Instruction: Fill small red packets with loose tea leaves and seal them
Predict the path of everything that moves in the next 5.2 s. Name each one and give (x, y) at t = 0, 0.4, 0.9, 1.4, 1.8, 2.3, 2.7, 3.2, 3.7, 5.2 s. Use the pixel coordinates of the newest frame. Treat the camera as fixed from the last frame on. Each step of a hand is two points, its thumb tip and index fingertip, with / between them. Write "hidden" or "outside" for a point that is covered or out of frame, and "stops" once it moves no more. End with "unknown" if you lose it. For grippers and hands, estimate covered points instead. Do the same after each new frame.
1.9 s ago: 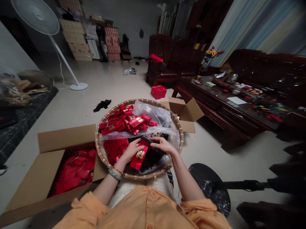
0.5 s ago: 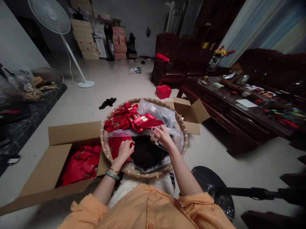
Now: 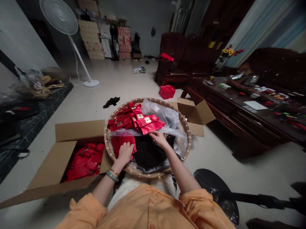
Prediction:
red foil tea packet: hidden hidden hidden hidden (128, 144) (127, 144) (134, 150) (135, 152) (138, 153) (151, 153)
left hand: (130, 154)/(133, 147) (132, 151)/(134, 147) (132, 151)/(134, 149) (132, 151)/(134, 150) (131, 147)/(132, 147) (128, 146)/(131, 144) (131, 142)/(132, 142) (138, 146)/(140, 140) (145, 145)/(144, 138) (148, 157)/(153, 147)
right hand: (150, 133)/(148, 132) (150, 138)/(148, 136) (149, 148)/(147, 147) (148, 149)/(147, 148) (148, 149)/(146, 149) (145, 151)/(142, 151) (143, 153)/(137, 149) (142, 153)/(136, 149) (145, 152)/(145, 154) unknown

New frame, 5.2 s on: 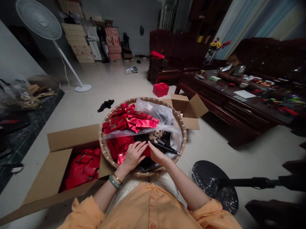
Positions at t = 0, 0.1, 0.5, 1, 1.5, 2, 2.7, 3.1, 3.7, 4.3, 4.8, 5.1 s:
red foil tea packet: (146, 151) (145, 151) (143, 150) (139, 150) (137, 146) (140, 148) (135, 148) (131, 147) (130, 151) (136, 148) (142, 145) (146, 144)
handful of dark tea leaves: hidden hidden hidden hidden hidden hidden hidden hidden hidden (154, 139) (156, 134) (155, 130)
left hand: (144, 155)/(148, 145) (144, 155)/(147, 145) (140, 154)/(143, 143) (139, 153)/(141, 144) (139, 149)/(141, 139) (141, 149)/(142, 140) (136, 151)/(137, 141) (135, 148)/(130, 138) (135, 153)/(134, 146) (136, 142)/(136, 143) (144, 141)/(145, 140) (151, 141)/(151, 141)

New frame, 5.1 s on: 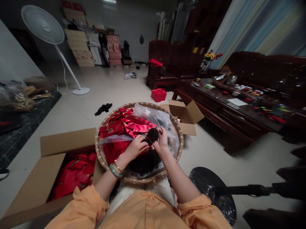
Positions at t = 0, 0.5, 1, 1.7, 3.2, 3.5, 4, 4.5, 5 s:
red foil tea packet: (144, 149) (145, 148) (146, 147) (144, 150) (144, 151) (144, 152) (143, 152) (143, 152) (144, 159)
left hand: (149, 146)/(149, 146) (147, 145)/(148, 144) (145, 145)/(147, 144) (143, 149)/(145, 149) (143, 152)/(145, 151) (142, 153)/(144, 152) (141, 154)/(143, 154) (141, 149)/(143, 142) (144, 146)/(144, 144)
right hand: (160, 127)/(156, 128) (155, 130)/(152, 129) (158, 131)/(157, 129) (145, 144)/(142, 142) (145, 145)/(148, 151) (145, 154)/(147, 153) (145, 151)/(145, 152) (144, 151)/(146, 148) (145, 145)/(148, 143)

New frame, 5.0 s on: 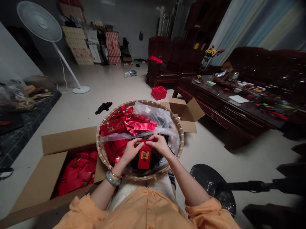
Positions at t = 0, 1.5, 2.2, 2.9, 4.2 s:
black handheld heat sealer: hidden (170, 150) (170, 150) (161, 141) (151, 143)
left hand: (144, 144)/(144, 142) (149, 153)/(148, 150) (147, 145)/(149, 149) (146, 147)/(146, 145) (139, 141)/(148, 147)
right hand: (145, 143)/(148, 141) (147, 139)/(149, 141) (140, 140)/(146, 144) (159, 144)/(160, 138) (150, 145)/(148, 141)

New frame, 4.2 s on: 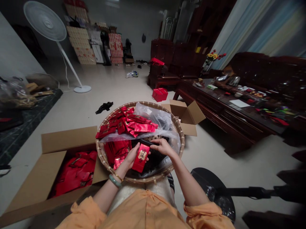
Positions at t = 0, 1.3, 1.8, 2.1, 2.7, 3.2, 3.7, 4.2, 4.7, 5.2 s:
red foil tea packet: (141, 158) (140, 159) (141, 159) (140, 157) (142, 159) (144, 151) (139, 143) (137, 133) (151, 124) (152, 124)
red foil tea packet: hidden hidden hidden hidden hidden hidden hidden (125, 152) (126, 150) (133, 148)
black handheld heat sealer: (152, 145) (152, 145) (152, 145) (154, 144) (164, 154) stops
left hand: (140, 143)/(148, 149) (141, 144)/(148, 149) (142, 144)/(146, 149) (144, 146)/(144, 146) (143, 143)/(143, 145) (135, 142)/(139, 141) (131, 163)/(129, 153) (125, 162)/(131, 148) (126, 156)/(131, 147) (134, 149)/(133, 141)
right hand: (150, 147)/(148, 143) (150, 148)/(148, 143) (150, 148)/(148, 144) (153, 148)/(152, 143) (145, 145)/(146, 145) (149, 135)/(150, 139) (144, 142)/(146, 135) (137, 140)/(143, 129) (146, 139)/(145, 135) (135, 147)/(134, 145)

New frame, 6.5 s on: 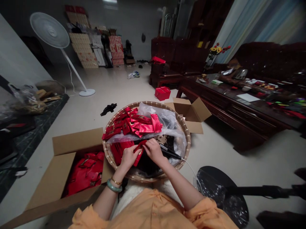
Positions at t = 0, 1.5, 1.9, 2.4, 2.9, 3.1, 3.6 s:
red foil tea packet: (139, 152) (139, 152) (144, 154) (144, 155) (142, 156) (143, 156) (140, 159)
left hand: (140, 149)/(140, 145) (132, 142)/(135, 146) (143, 158)/(145, 147) (142, 158)/(145, 148) (142, 161)/(143, 149) (143, 162)/(143, 149) (140, 161)/(142, 153)
right hand: (144, 145)/(143, 147) (147, 150)/(141, 151) (147, 147)/(139, 154) (143, 149)/(138, 155) (144, 148)/(138, 158) (144, 148)/(138, 158) (140, 154)/(135, 160)

